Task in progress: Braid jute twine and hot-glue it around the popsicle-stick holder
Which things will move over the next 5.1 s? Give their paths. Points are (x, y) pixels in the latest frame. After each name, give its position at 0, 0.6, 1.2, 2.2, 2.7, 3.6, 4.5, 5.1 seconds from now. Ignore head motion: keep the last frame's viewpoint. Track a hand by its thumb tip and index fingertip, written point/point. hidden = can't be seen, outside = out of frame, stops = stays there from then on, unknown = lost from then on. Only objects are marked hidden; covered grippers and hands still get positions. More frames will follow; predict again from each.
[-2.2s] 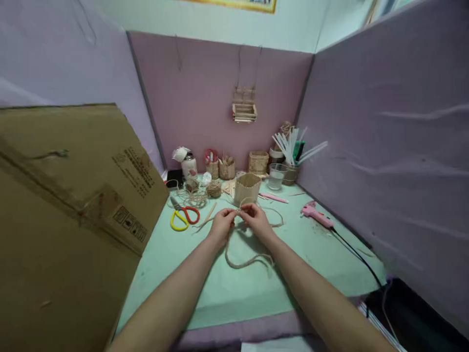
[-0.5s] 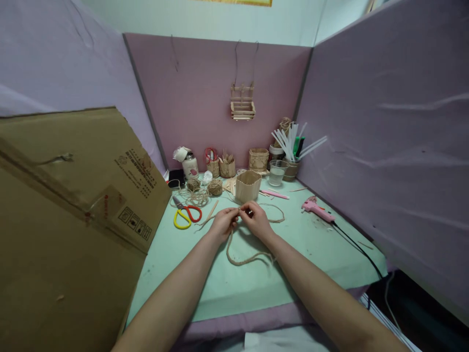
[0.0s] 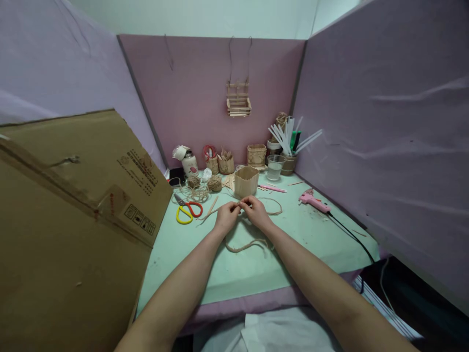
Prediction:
jute twine braid: (237, 210) (245, 211) (246, 209) (248, 210) (249, 210) (231, 235) stops
left hand: (240, 207)/(242, 211) (246, 212)/(246, 217) (247, 208)/(248, 211) (246, 210)/(248, 213) (248, 211)/(251, 214) (240, 206)/(242, 209) stops
right hand: (241, 202)/(241, 205) (247, 200)/(248, 204) (250, 194)/(251, 198) (249, 199)/(247, 201) (257, 196)/(253, 195) (243, 204)/(241, 206) stops

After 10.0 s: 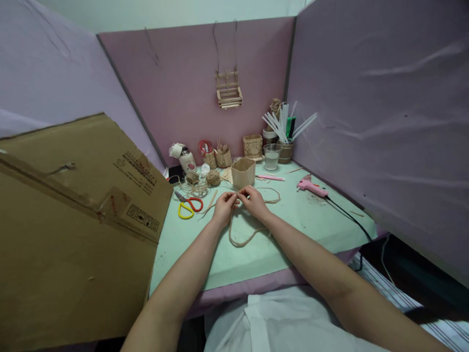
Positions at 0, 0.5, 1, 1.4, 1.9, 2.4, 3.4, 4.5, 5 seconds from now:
jute twine braid: (231, 223) (229, 227) (250, 203) (247, 200) (232, 226) (230, 226) (229, 225) (228, 229) (229, 229)
left hand: (240, 193)/(236, 195) (239, 200)/(241, 198) (248, 203)/(252, 208) (247, 198)/(250, 202) (242, 196)/(243, 198) (243, 197)/(241, 199) (237, 197)/(237, 198) stops
right hand: (239, 193)/(239, 197) (239, 193)/(240, 196) (251, 187)/(251, 190) (248, 183)/(249, 187) (243, 192)/(238, 191) (242, 193)/(241, 197) (241, 196)/(235, 190) (240, 194)/(240, 196) (239, 195)/(241, 193)

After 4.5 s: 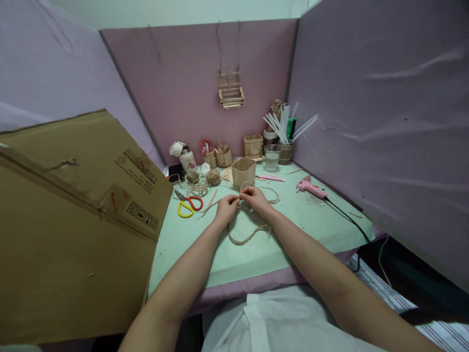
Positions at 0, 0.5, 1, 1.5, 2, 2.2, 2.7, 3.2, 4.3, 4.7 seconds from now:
jute twine braid: (228, 228) (229, 229) (228, 231) (230, 228) (231, 223) (231, 223) (232, 223) (231, 225) (248, 203) (232, 225)
left hand: (240, 200)/(242, 200) (240, 198)/(239, 198) (236, 198)/(238, 200) (237, 198)/(237, 198) (241, 195)/(238, 196) (240, 194)/(237, 195) (239, 194)/(237, 196) (238, 193)/(235, 196) (249, 202)/(250, 206) (244, 194)/(245, 198)
right hand: (241, 194)/(241, 195) (240, 195)/(241, 192) (240, 197)/(238, 195) (239, 197)/(241, 192) (239, 194)/(242, 194) (240, 195)/(239, 196) (239, 194)/(238, 196) (238, 195)/(237, 197) (248, 182)/(251, 192) (247, 186)/(248, 185)

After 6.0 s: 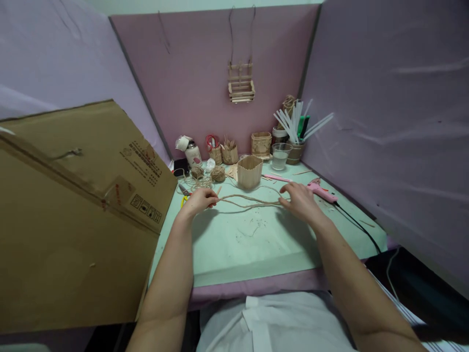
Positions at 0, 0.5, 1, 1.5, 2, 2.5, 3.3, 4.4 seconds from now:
jute twine braid: (245, 202) (258, 202) (265, 201) (268, 201) stops
left hand: (220, 199)/(217, 202) (218, 194)/(214, 195) (214, 197)/(216, 196) (222, 194)/(226, 189) (223, 191)/(228, 189) (225, 190)/(228, 189) (231, 195)/(230, 191) (230, 192)/(230, 192)
right hand: (280, 195)/(279, 193) (228, 196)/(228, 198) (229, 195)/(230, 196) (229, 192)/(232, 196) (231, 191)/(233, 194) (232, 190)/(234, 194) (229, 194)/(228, 191) (232, 190)/(230, 193)

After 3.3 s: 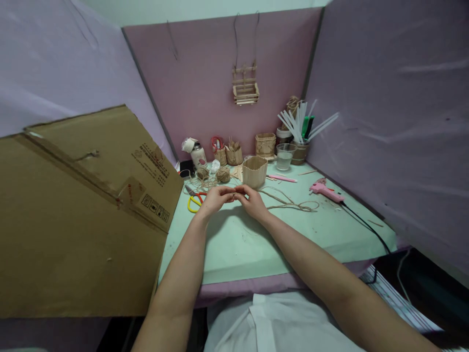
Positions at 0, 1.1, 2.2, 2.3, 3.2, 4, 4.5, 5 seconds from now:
jute twine braid: (275, 200) (276, 201) (240, 190) (240, 191) (242, 191) (240, 197) (231, 204) (234, 206)
left hand: (237, 195)/(236, 191) (236, 192)/(236, 192) (206, 192)/(206, 193) (204, 195)/(204, 195) (205, 195)/(205, 195) (201, 206)/(199, 204) (273, 193)/(271, 186) (266, 191)/(268, 195)
right hand: (235, 194)/(234, 191) (238, 190)/(236, 193) (274, 187)/(281, 195) (274, 188)/(281, 195) (279, 188)/(280, 193) (279, 189)/(282, 190) (276, 189)/(279, 191) (276, 197)/(276, 189)

